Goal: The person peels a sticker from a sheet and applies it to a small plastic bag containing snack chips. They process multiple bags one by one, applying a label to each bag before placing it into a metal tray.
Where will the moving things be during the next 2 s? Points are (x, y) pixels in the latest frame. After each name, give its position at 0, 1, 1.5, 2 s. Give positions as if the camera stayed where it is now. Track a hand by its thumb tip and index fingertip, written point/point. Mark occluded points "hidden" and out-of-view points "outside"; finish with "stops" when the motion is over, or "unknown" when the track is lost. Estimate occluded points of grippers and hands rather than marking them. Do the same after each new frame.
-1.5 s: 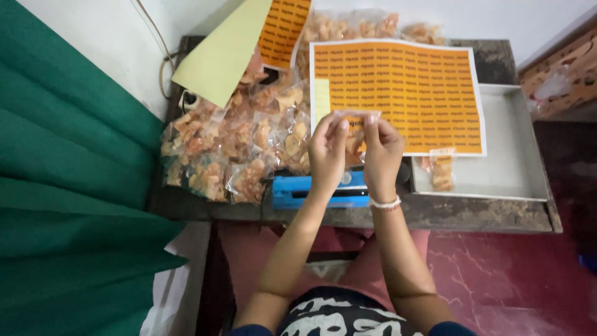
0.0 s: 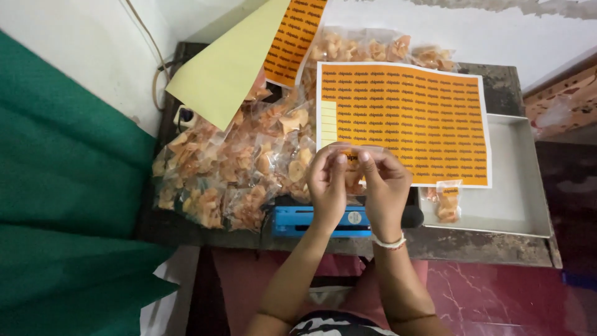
small labeled plastic bag of chips: (354, 172) (399, 180) (483, 185) (471, 192)
left hand: (344, 150)/(348, 142) (384, 177)/(395, 156) (331, 148)/(329, 136) (334, 116)/(331, 108)
right hand: (360, 146)/(356, 149) (413, 164)/(421, 160) (497, 182)/(495, 179) (487, 187)/(495, 182)

